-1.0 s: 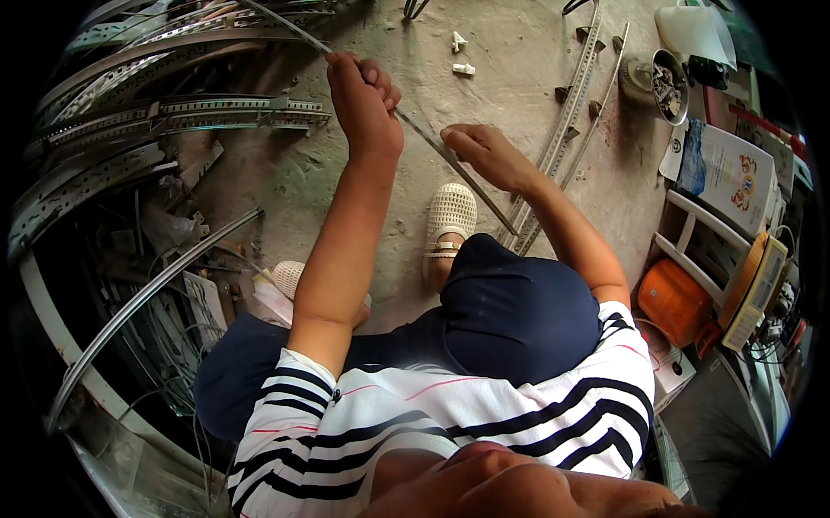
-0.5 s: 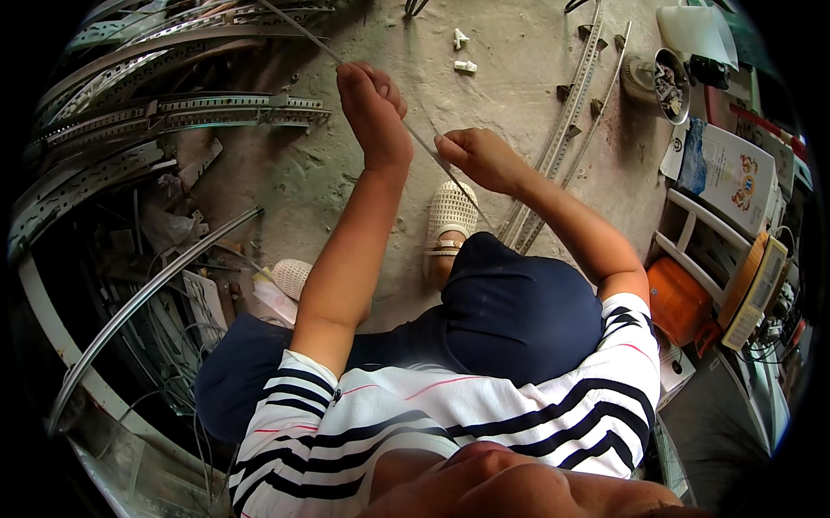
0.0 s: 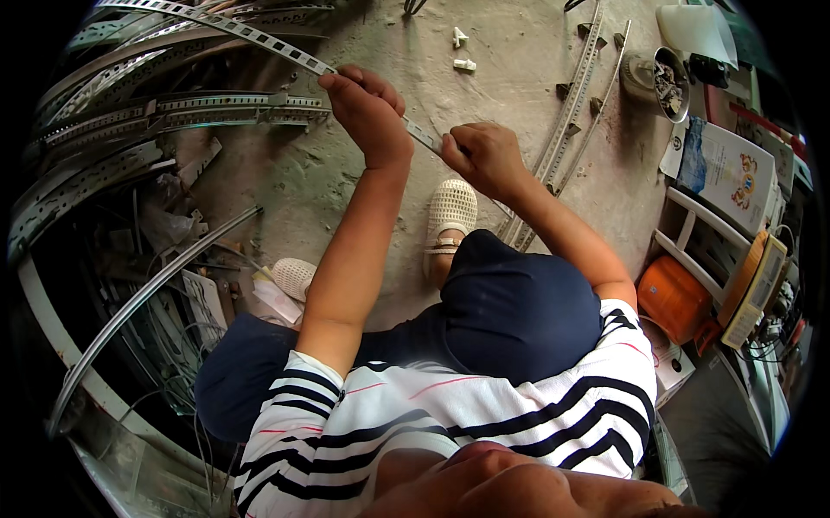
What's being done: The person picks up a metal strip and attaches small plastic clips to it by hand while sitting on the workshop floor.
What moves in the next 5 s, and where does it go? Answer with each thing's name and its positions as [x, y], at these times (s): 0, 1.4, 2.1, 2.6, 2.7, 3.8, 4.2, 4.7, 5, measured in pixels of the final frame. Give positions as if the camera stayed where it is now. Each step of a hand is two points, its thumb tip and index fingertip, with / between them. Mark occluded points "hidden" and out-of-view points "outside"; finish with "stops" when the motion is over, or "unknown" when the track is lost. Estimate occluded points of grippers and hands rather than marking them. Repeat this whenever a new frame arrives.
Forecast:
perforated metal strip: [367, 97] [358, 93] [358, 91] [350, 83] [353, 84] [367, 81] stops
small white plastic clip: hidden [440, 142] [428, 145] [433, 132] [434, 131] [442, 132] [434, 132] [441, 128] [447, 126]
left hand: [319, 72]/[362, 78] [301, 70]/[347, 76] [302, 65]/[349, 72] [289, 61]/[341, 64] [293, 61]/[345, 64] [313, 55]/[359, 61] [309, 55]/[355, 60] [307, 56]/[357, 60] [316, 48]/[356, 55]
right hand: [444, 141]/[466, 154] [443, 153]/[439, 135] [455, 151]/[436, 133] [445, 151]/[465, 133] [438, 147]/[465, 136] [450, 135]/[463, 125] [436, 132]/[456, 137] [442, 134]/[467, 137] [444, 120]/[462, 131]

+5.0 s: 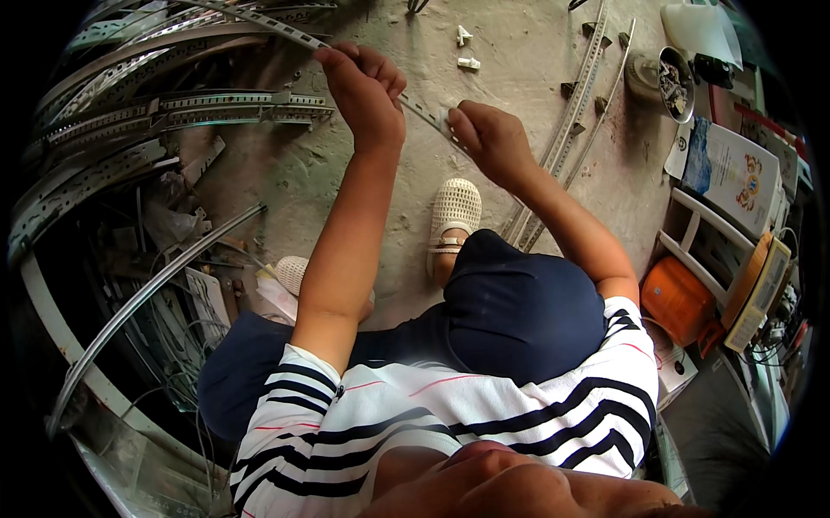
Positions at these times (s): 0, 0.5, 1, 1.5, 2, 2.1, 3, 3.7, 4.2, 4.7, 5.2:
perforated metal strip: [366, 74] [382, 76] [386, 77] [386, 81] [383, 84] [383, 85] [389, 83] [387, 86] [385, 84] [375, 90] [381, 78]
small white plastic clip: [450, 124] [438, 142] [433, 148] [433, 148] [432, 151] [430, 150] [432, 152] [431, 158] [437, 161] [464, 54] [486, 38]
left hand: [318, 46]/[358, 53] [347, 35]/[366, 49] [353, 37]/[373, 54] [353, 47]/[372, 62] [351, 50]/[370, 66] [348, 49]/[369, 65] [352, 48]/[377, 60] [358, 49]/[379, 59] [350, 47]/[371, 56] [342, 58]/[366, 71] [407, 87]/[411, 85]
right hand: [447, 119]/[465, 130] [444, 126]/[431, 152] [437, 133]/[428, 153] [442, 134]/[427, 143] [439, 143]/[430, 148] [437, 141]/[429, 147] [434, 137]/[427, 149] [426, 144]/[429, 151] [433, 149]/[438, 152] [471, 65]/[481, 54] [446, 127]/[430, 118]

